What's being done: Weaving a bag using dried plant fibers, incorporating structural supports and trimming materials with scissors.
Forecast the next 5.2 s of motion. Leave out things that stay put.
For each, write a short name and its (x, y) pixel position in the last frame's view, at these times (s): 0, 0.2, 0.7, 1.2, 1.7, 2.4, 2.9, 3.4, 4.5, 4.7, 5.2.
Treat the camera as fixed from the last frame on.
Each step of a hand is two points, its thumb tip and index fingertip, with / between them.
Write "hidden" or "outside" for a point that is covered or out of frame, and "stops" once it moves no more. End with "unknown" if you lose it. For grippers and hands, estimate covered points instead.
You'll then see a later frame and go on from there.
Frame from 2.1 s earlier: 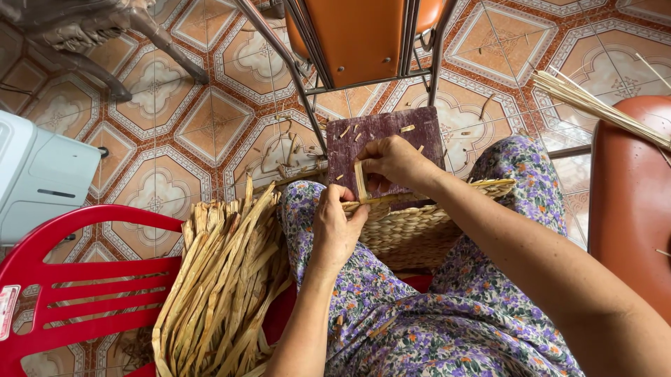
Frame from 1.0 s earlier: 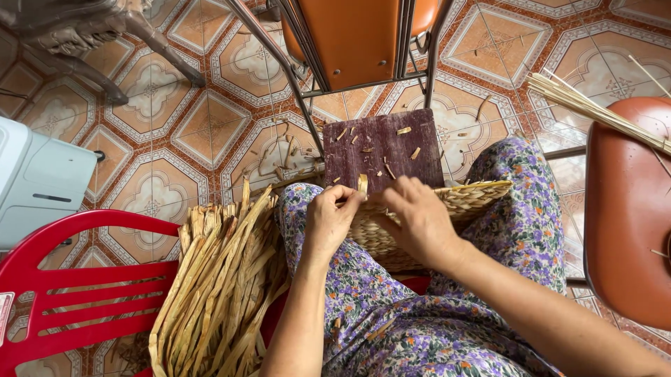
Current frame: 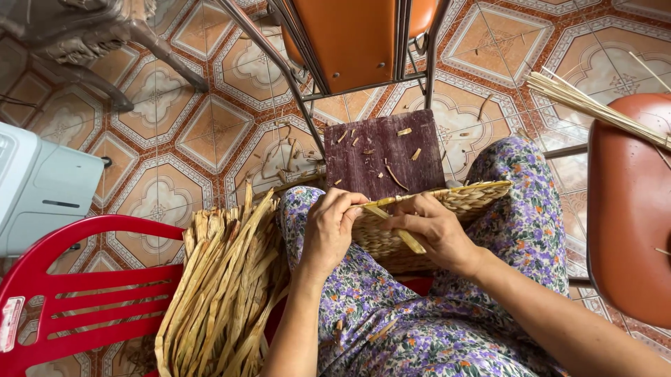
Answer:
short dried fiber strip: (401, 231) (395, 240) (366, 179) (368, 180) (363, 189) (370, 188) (373, 190) (386, 230) (363, 175) (367, 186) (365, 190)
left hand: (361, 208)/(364, 203) (362, 207)/(366, 204) (361, 198)/(362, 208) (374, 209)/(365, 206) (369, 210)/(354, 200) (361, 195)/(361, 199) (363, 193)/(361, 199) (367, 193)/(364, 204) (365, 196)/(361, 204) (367, 198)/(361, 204) (368, 213)/(355, 203)
right hand: (399, 237)/(383, 227) (389, 232)/(376, 224) (370, 167)/(354, 158) (374, 170)/(370, 169) (369, 186)/(362, 176) (382, 194)/(383, 180) (374, 218)/(376, 208) (398, 232)/(372, 221) (377, 173)/(364, 149) (372, 184)/(363, 172) (368, 183)/(363, 177)

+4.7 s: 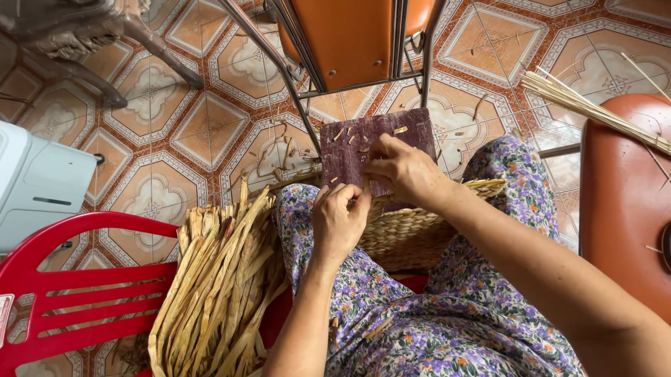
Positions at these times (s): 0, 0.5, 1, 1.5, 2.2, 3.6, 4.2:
short dried fiber strip: (366, 180) (364, 185) (367, 187) (367, 186) (377, 217) (372, 186) (370, 192)
left hand: (365, 192)/(360, 199) (367, 208)/(354, 198) (366, 203)/(355, 194) (363, 190)/(359, 195) (365, 191)/(362, 194) (370, 203)/(361, 198) (368, 204)/(355, 191)
right hand: (371, 178)/(362, 166) (366, 177)/(362, 172) (368, 188)/(366, 180) (381, 190)/(380, 182) (407, 224)/(394, 216) (376, 176)/(370, 170) (370, 190)/(367, 187)

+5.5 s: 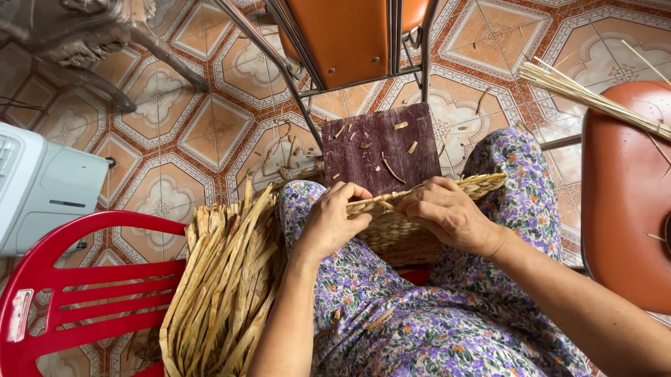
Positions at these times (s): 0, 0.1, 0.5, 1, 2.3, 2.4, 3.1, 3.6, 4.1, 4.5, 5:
short dried fiber strip: (386, 205) (383, 205) hidden hidden hidden hidden (363, 200) hidden hidden hidden hidden
left hand: (370, 210)/(366, 202) (367, 217)/(362, 203) (360, 204)/(353, 201) (359, 202)/(353, 200) (370, 203)/(377, 203) (371, 203)/(377, 203) (360, 201)/(363, 202) (341, 202)/(345, 203) (352, 213)/(354, 203) (337, 217)/(344, 208) (305, 239)/(301, 225)
right hand: (412, 221)/(404, 214) (405, 222)/(400, 216) (390, 219)/(394, 212) (379, 217)/(375, 209) (372, 212)/(377, 209) (373, 212)/(376, 209) (400, 206)/(399, 190) (376, 214)/(373, 187) (367, 217)/(369, 196) (370, 218)/(373, 201) (370, 212)/(368, 189)

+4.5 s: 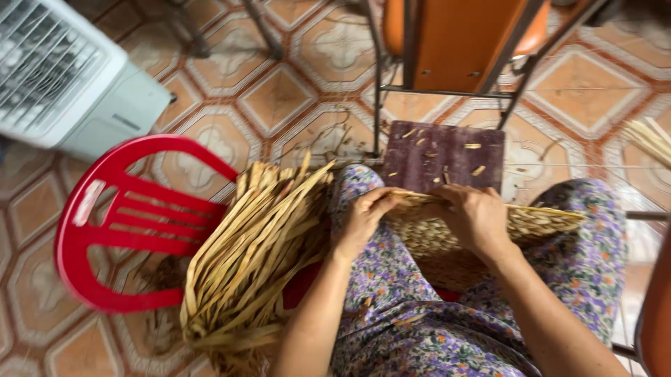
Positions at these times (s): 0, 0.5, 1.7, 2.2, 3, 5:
woven fiber bag panel: (461, 239) (452, 232) (456, 233) (457, 233) (474, 231) (474, 231)
long dried fiber strip: hidden hidden hidden (233, 187) (172, 158) (362, 192)
left hand: (394, 200)/(401, 194) (355, 211)/(354, 197) (269, 227)/(264, 220) (232, 198)/(233, 191) (29, 52)/(67, 32) (325, 177)/(339, 158)
right hand: (426, 211)/(433, 196) (427, 205)/(431, 183) (429, 205)/(432, 184) (430, 205)/(432, 184) (340, 231)/(331, 177) outside

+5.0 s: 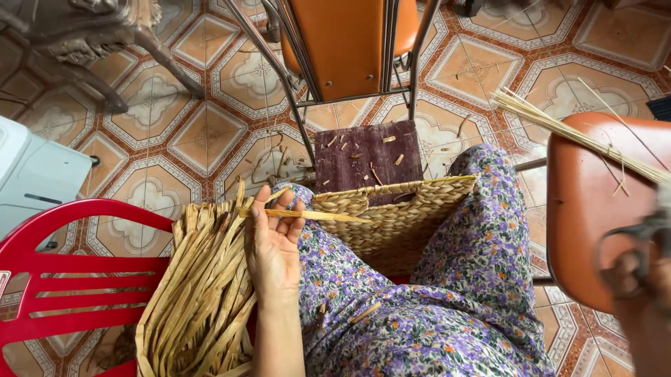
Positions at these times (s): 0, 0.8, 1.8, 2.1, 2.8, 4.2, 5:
long dried fiber strip: (294, 214) (294, 230) (315, 238) (323, 239) (371, 251) (336, 189) (393, 200)
black-handled scissors: (645, 239) (404, 267) (394, 271) (414, 272) (404, 247) outside outside
left hand: (252, 210)/(266, 188) (256, 230)/(275, 204) (276, 207)/(295, 204) (245, 189)/(266, 184) (354, 214)/(360, 213) (346, 251)/(341, 236) (394, 227)/(400, 241)
right hand: (641, 266)/(634, 248) (440, 283)/(391, 265) (388, 292)/(385, 261) (415, 300)/(409, 267) (395, 280)/(399, 226) unknown

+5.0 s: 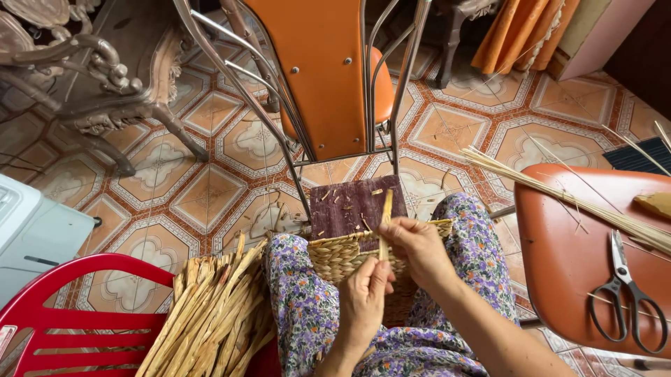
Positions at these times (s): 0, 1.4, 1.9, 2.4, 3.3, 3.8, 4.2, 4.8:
woven fiber bag panel: (377, 267) (377, 267) (377, 267) (377, 267) (377, 267) (377, 267) (392, 257) (381, 253)
long dried fiber strip: (384, 239) (448, 215) (452, 235) (370, 248) (378, 272) (544, 300) (475, 275) (459, 264)
left hand: (385, 263)/(393, 277) (414, 294)/(409, 318) (413, 312)/(413, 323) (373, 253)/(373, 250) (366, 260)/(380, 278) (309, 243)/(316, 234) (406, 226)/(405, 213) (407, 225)/(402, 220)
right hand: (388, 225)/(381, 230) (489, 129)/(482, 135) (503, 117)/(495, 123) (375, 258)/(378, 258) (391, 284)/(394, 293) (546, 288)/(532, 281) (454, 256)/(448, 263) (432, 243)/(431, 252)

